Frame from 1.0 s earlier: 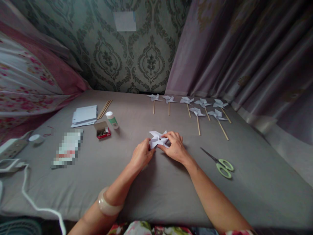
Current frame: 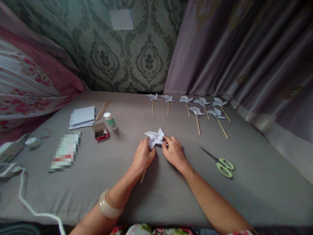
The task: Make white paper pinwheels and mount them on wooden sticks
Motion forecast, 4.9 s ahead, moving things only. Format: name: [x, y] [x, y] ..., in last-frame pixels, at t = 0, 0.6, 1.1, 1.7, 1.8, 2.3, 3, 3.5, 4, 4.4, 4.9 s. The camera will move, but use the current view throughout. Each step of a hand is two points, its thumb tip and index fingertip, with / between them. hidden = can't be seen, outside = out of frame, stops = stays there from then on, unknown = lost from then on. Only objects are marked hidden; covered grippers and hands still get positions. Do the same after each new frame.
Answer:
white paper pinwheel on wooden stick: [156, 139] [155, 138] [155, 139] [156, 132] [156, 124] [151, 112] [155, 115] stops
left hand: [152, 148]/[152, 139] [153, 148]/[154, 140] [153, 148]/[152, 140] [151, 148]/[151, 151] [152, 142]/[152, 145] [151, 138]/[152, 136] [154, 139]/[155, 137] stops
right hand: [165, 142]/[163, 139] [163, 143]/[161, 139] [163, 144]/[160, 138] [163, 138]/[161, 139] [163, 133]/[161, 133] [154, 123]/[151, 125] [167, 127]/[159, 129] [164, 131]/[157, 129] [168, 127]/[162, 124] [169, 124]/[163, 115] [168, 128]/[160, 118]

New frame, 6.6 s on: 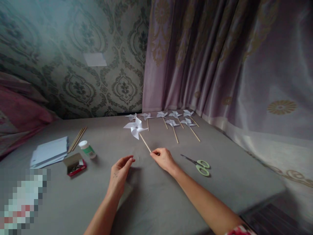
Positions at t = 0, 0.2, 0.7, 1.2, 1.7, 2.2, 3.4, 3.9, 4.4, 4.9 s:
white paper pinwheel on wooden stick: [137, 129] [146, 126] [157, 123] [158, 124] [157, 125] [157, 126] stops
left hand: [135, 157]/[133, 156] [135, 158]/[134, 157] [138, 159]/[137, 159] [137, 160]/[137, 160] [137, 160]/[137, 160] [136, 163]/[139, 162] [24, 171]/[31, 169] [35, 168]/[40, 166] [58, 159]/[57, 153] [57, 160]/[58, 154]
right hand: [151, 154]/[150, 154] [157, 149]/[156, 149] [162, 141]/[162, 142] [163, 140]/[163, 141] [163, 140]/[163, 141] [163, 141]/[164, 143] [157, 142]/[159, 146] [148, 151]/[152, 155] stops

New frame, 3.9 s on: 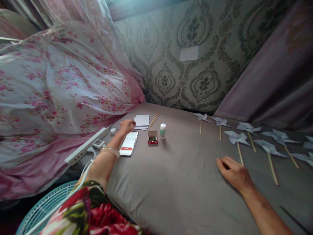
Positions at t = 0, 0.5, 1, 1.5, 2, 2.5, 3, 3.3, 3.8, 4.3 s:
left hand: [135, 125]/[137, 125] [143, 125]/[143, 121] [143, 126]/[143, 122] [143, 124]/[143, 123] [141, 124]/[140, 122] [125, 137]/[128, 135] [123, 150]/[130, 146] [124, 137]/[130, 133] [145, 126]/[146, 123] [143, 126]/[144, 125]

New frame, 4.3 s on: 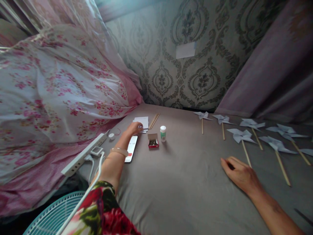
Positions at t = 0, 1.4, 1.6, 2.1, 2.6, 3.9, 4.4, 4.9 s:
green-handled scissors: [304, 217] [304, 217] [304, 217] [304, 217] [304, 217] [304, 217] [300, 211] [296, 204]
square white paper sheet: [141, 122] [137, 114] [141, 122] [137, 116] [168, 121] [213, 157] [201, 146] [199, 143]
left hand: [142, 129]/[143, 128] [133, 117]/[133, 116] [138, 122]/[137, 122] [132, 118]/[133, 116] [159, 125]/[160, 125] [210, 162]/[208, 160] [204, 157]/[199, 149] [201, 154]/[199, 151]
right hand: [221, 161]/[228, 169] [221, 160]/[226, 168] [221, 159]/[225, 168] [221, 159]/[226, 167] [221, 159]/[223, 163] [244, 192]/[239, 180] unknown

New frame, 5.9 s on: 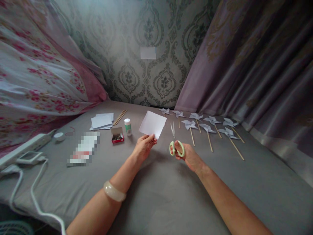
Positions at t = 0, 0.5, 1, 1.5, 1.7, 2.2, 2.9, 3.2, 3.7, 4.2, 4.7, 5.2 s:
green-handled scissors: [175, 142] [169, 156] [165, 158] [165, 158] [165, 158] [165, 158] [166, 158] stops
square white paper sheet: [153, 125] [155, 126] [157, 130] stops
left hand: [158, 134]/[154, 137] [158, 137]/[154, 139] [160, 138]/[157, 141] [161, 139]/[158, 141] [161, 140]/[158, 142] [161, 140]/[157, 143] [161, 139]/[158, 142] [161, 139]/[158, 142] [162, 140]/[160, 142] stops
right hand: [174, 141]/[172, 152] [161, 161]/[169, 166] [159, 162]/[166, 169] stops

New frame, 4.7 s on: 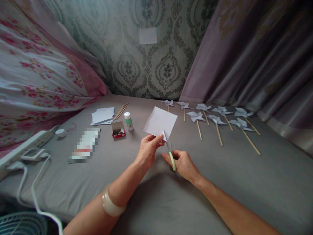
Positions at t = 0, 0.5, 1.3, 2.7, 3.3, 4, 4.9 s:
green-handled scissors: [170, 153] [170, 153] [180, 145] [170, 153] [169, 152] stops
left hand: [165, 135]/[163, 138] [166, 135]/[163, 138] [158, 132]/[154, 133] [163, 133]/[159, 136] [165, 135]/[160, 138] stops
right hand: [161, 157]/[170, 164] [161, 157]/[171, 164] [172, 145]/[175, 154] [162, 154]/[168, 164] stops

